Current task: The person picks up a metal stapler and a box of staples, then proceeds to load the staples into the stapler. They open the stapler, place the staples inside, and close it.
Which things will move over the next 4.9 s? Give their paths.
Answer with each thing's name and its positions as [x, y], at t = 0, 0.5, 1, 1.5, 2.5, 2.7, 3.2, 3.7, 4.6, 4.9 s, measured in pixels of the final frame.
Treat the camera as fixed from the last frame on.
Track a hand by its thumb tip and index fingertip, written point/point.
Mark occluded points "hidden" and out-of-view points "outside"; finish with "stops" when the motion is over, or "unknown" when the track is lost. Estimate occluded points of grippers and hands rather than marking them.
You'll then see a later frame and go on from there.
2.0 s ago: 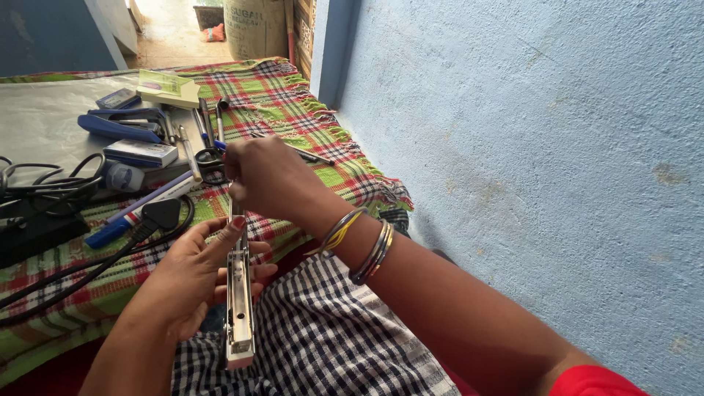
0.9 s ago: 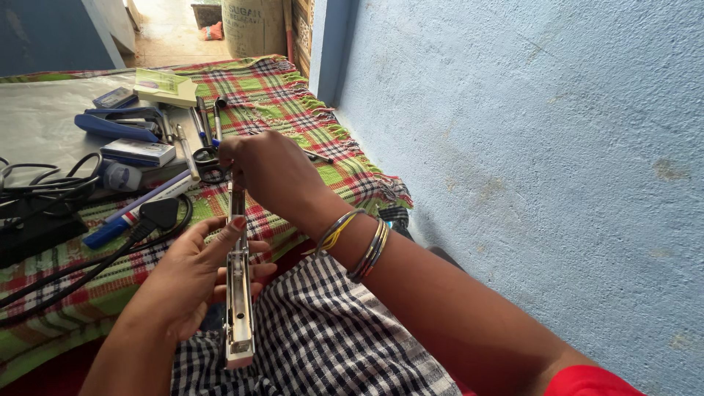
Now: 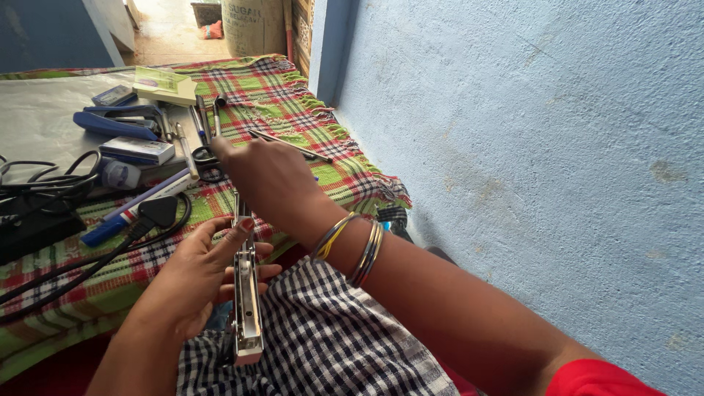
metal stapler: [246, 272] [242, 272] [239, 274] [237, 274] [244, 274] [242, 274] [243, 274] [244, 273] [231, 271] [196, 268]
left hand: [245, 214]/[247, 224] [243, 214]/[248, 225] [241, 213]/[246, 225] [238, 212]/[243, 223] [245, 215]/[248, 226] [246, 215]/[249, 228] [244, 215]/[251, 228] [243, 215]/[252, 228] [232, 213]/[238, 229] [195, 210]/[213, 232]
right hand: [240, 170]/[233, 152] [236, 185]/[229, 162] [236, 177]/[236, 169] [236, 176]/[227, 175] [236, 180]/[235, 168] [242, 173]/[236, 163] [240, 179]/[238, 168] [238, 176]/[236, 170] [247, 170]/[242, 157] [250, 196]/[242, 175]

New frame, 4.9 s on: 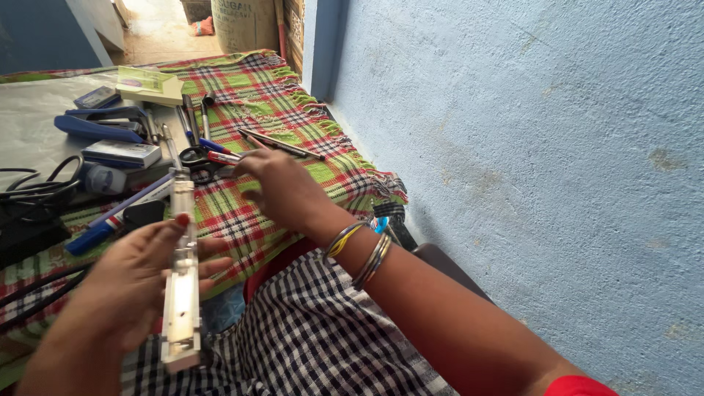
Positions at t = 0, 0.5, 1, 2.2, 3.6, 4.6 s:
metal stapler: [183, 273] [138, 265] [175, 268] [199, 268] stops
strip of staples: hidden [222, 171] hidden [243, 177] [237, 178] [237, 175]
left hand: [179, 212]/[200, 234] [135, 208]/[170, 227] [176, 217]/[202, 238] [198, 217]/[214, 235] stops
right hand: [238, 196]/[228, 174] [206, 222]/[195, 193] [236, 182]/[227, 175] [231, 187]/[230, 169] [235, 178]/[225, 165] [255, 168]/[233, 156]

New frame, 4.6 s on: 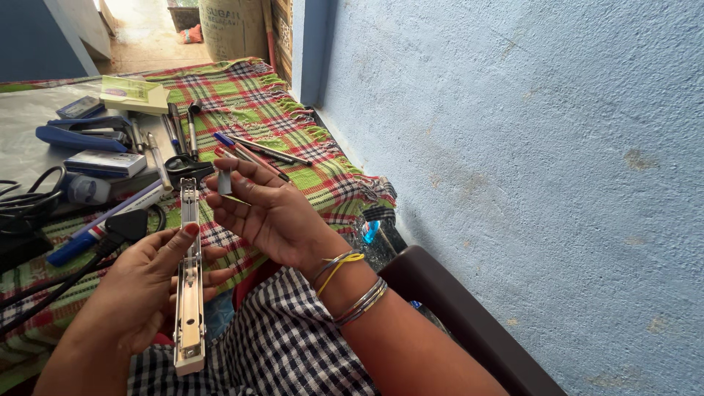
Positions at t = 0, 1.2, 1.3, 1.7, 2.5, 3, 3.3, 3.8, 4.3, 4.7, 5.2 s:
metal stapler: [190, 274] [187, 281] [186, 281] [180, 284] [189, 283] stops
strip of staples: [224, 181] hidden hidden [123, 188] [135, 185] [135, 189] [138, 189] [143, 189] [121, 215] [110, 195] [128, 202]
left hand: [188, 223]/[206, 238] [180, 225]/[202, 243] [183, 224]/[203, 241] [171, 230]/[195, 252] [181, 226]/[201, 246] [180, 228]/[202, 247] [180, 224]/[202, 242] [179, 229]/[199, 241] [172, 226]/[182, 235] [177, 229]/[199, 248] [181, 227]/[198, 241]
right hand: [242, 175]/[220, 163] [167, 194]/[163, 181] [164, 184]/[160, 181] [136, 206]/[142, 191] [153, 205]/[166, 204] [155, 205]/[152, 165] [152, 198]/[134, 185] [164, 190]/[144, 172] [145, 217]/[110, 191] [147, 200]/[129, 200] [160, 197]/[138, 189]

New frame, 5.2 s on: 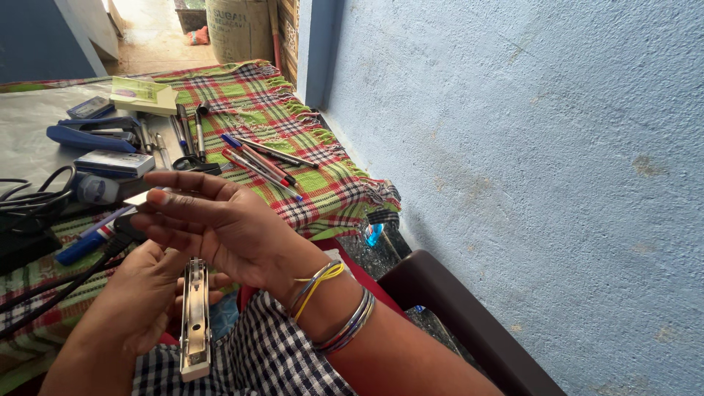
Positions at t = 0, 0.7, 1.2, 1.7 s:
strip of staples: [141, 200] [146, 209] [133, 212] [148, 213]
left hand: [190, 225]/[207, 239] [186, 228]/[196, 238] [186, 227]/[192, 235] [185, 228]/[197, 232]
right hand: [172, 195]/[150, 187] [170, 217]/[142, 193] [157, 215]/[123, 191] [161, 217]/[129, 193]

